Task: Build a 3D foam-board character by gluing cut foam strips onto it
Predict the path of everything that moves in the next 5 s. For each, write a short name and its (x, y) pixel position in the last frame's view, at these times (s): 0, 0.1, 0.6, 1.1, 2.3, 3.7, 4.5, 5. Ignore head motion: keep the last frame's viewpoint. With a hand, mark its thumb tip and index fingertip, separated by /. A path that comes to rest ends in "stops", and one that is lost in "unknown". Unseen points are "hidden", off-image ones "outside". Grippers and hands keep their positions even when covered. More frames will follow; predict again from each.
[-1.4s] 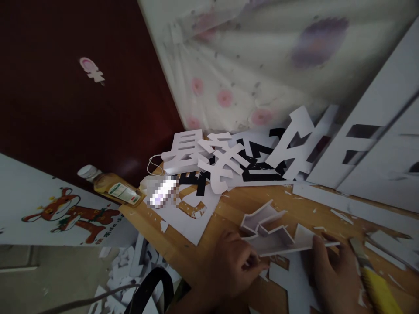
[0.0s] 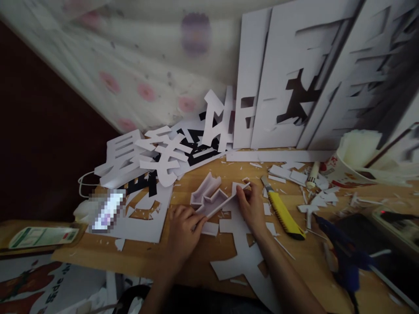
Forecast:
yellow utility knife: (283, 212) (283, 212) (283, 212) (283, 212) (263, 242) (251, 240) (247, 237) (247, 236)
left hand: (205, 216)/(206, 219) (205, 216)/(206, 219) (205, 216)/(206, 218) (209, 213)/(211, 214) stops
right hand: (238, 186)/(242, 181) (238, 186)/(242, 181) (237, 187)/(241, 182) (250, 188)/(253, 181) (264, 249)/(254, 236) (253, 247)/(250, 243) (251, 242)/(249, 241) (248, 241)/(246, 241)

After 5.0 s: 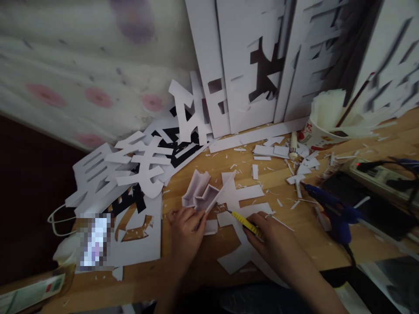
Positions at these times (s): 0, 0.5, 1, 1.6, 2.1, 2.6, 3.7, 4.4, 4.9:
white foam strip: (217, 197) (216, 197) (217, 197) (217, 198) (218, 201) (209, 193) (217, 200) (219, 197) (227, 197)
yellow utility knife: (246, 223) (247, 225) (248, 225) (249, 226) (273, 210) (281, 214) (299, 211) (291, 205) (288, 205)
left hand: (204, 212)/(207, 213) (204, 212)/(207, 215) (204, 212)/(207, 215) (203, 212)/(207, 214) (202, 213)/(205, 213) (191, 213)/(194, 208) (202, 214)/(204, 209) (205, 214)/(206, 212) (206, 209)/(207, 208)
right hand: (248, 228)/(245, 229) (248, 229)/(246, 229) (249, 230)/(247, 230) (249, 230)/(247, 230) (265, 223)/(262, 216) (258, 219)/(261, 220) (276, 214)/(274, 207) (274, 207)/(271, 204) (272, 202)/(268, 202)

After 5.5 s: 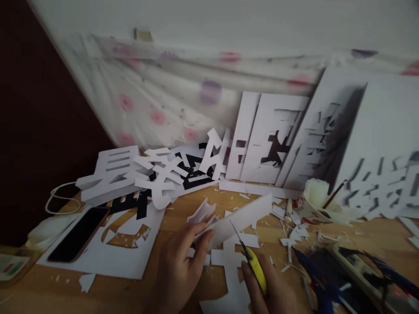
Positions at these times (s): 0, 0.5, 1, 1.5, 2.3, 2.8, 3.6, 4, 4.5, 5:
white foam strip: (236, 222) (237, 225) (236, 224) (235, 221) (231, 219) (223, 219) (225, 225) (231, 246) (231, 245) (218, 245)
yellow utility knife: (254, 265) (253, 263) (251, 263) (249, 262) (245, 264) (242, 264) (299, 265) (284, 255) (274, 256) (264, 253)
left hand: (208, 232)/(211, 230) (210, 237)/(214, 238) (208, 238)/(213, 237) (208, 238)/(210, 234) (199, 240)/(204, 235) (193, 237)/(198, 233) (192, 224)/(195, 226) (207, 228)/(204, 236) (210, 228)/(208, 234) (213, 235)/(201, 235)
right hand: (242, 267)/(241, 257) (241, 265)/(235, 257) (239, 261)/(235, 255) (237, 260)/(233, 257) (234, 265)/(230, 260) (233, 264)/(227, 261) (271, 257)/(265, 256) (265, 241)/(269, 249) (261, 242)/(260, 247) (250, 241)/(251, 250)

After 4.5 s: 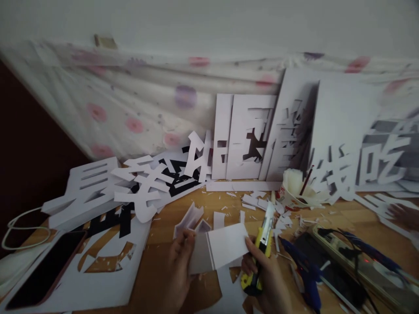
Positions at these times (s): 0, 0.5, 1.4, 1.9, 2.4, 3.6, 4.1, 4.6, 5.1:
white foam strip: (217, 249) (206, 251) (204, 237) (167, 240) (170, 238) (200, 245) stops
yellow utility knife: (260, 250) (252, 249) (260, 243) (261, 233) (259, 213) (263, 226) stops
short white foam offcut: hidden hidden hidden (232, 224) (230, 205) stops
left hand: (194, 234)/(195, 241) (198, 242)/(188, 243) (195, 238)/(192, 242) (175, 231)/(167, 238) (179, 231)/(176, 233) (200, 244)/(201, 241) stops
right hand: (246, 239)/(248, 244) (237, 240)/(240, 248) (236, 236)/(243, 246) (244, 222)/(249, 231) (251, 212)/(257, 209) (235, 250)/(228, 247) stops

